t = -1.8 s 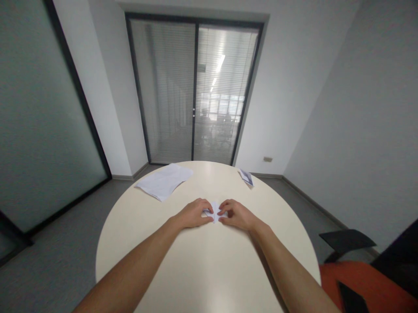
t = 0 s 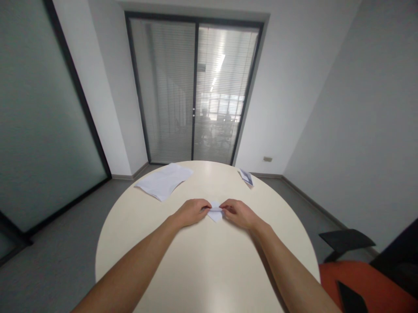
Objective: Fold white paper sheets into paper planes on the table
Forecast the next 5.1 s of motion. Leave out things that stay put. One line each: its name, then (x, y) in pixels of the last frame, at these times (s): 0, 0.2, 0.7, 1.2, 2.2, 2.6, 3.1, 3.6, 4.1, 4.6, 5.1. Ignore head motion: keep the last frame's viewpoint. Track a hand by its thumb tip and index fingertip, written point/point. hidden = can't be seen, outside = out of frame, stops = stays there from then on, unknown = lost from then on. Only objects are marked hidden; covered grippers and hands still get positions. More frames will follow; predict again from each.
folded white paper: (216, 212) (216, 211) (215, 210) (215, 207) (215, 197) (213, 200) (215, 201) (214, 204) (214, 205) (214, 196) (213, 191)
left hand: (208, 210)/(212, 210) (209, 208)/(212, 209) (207, 204)/(210, 202) (207, 206)/(210, 204) (212, 205)/(209, 187) (209, 205)/(208, 187) (210, 200)/(212, 194) (210, 199)/(213, 200) (207, 196)/(210, 197) (200, 187)/(199, 190) (196, 184)/(195, 187)
right hand: (225, 211)/(220, 210) (224, 211)/(219, 206) (223, 207)/(220, 207) (221, 205)/(220, 202) (225, 200)/(223, 199) (223, 203)/(220, 198) (222, 200)/(220, 195) (220, 200)/(217, 198) (222, 197)/(221, 198) (230, 194)/(230, 194) (232, 194)/(233, 196)

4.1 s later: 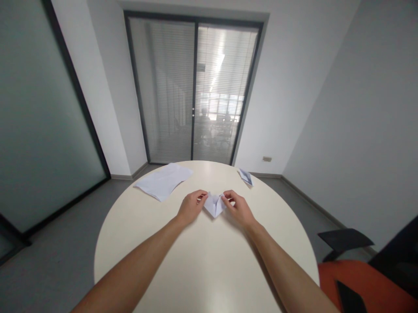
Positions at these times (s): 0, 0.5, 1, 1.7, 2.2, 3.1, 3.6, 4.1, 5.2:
folded white paper: (214, 205) (214, 196) (213, 191) (215, 196) (215, 199) (214, 207) (215, 207) (214, 205) (212, 204)
left hand: (208, 196)/(210, 198) (200, 188)/(199, 190) (196, 185)/(195, 187) (201, 190)/(198, 189) (204, 195)/(203, 189) (212, 203)/(214, 203) (211, 210)/(216, 209) (209, 209)/(211, 209) (209, 209)/(213, 205)
right hand: (223, 198)/(221, 198) (230, 195)/(230, 195) (232, 195)/(233, 196) (225, 202)/(229, 188) (221, 205)/(220, 192) (219, 205)/(214, 200) (219, 208)/(212, 205) (216, 212)/(218, 199) (214, 215)/(211, 202)

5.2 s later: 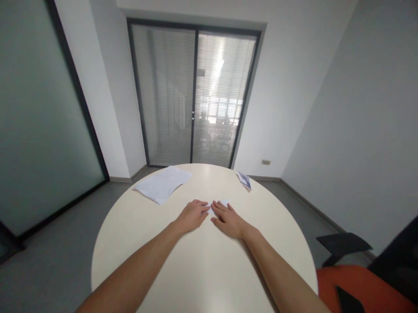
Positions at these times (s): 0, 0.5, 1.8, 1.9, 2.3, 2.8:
left hand: (208, 213)/(212, 208) (208, 216)/(213, 212) (204, 210)/(212, 202) (203, 207)/(211, 205) (201, 205)/(207, 204) (201, 209)/(208, 207)
right hand: (212, 219)/(210, 205) (220, 210)/(224, 200) (231, 205)/(229, 189) (231, 205)/(229, 191) (230, 205)/(226, 198) (231, 213)/(221, 209)

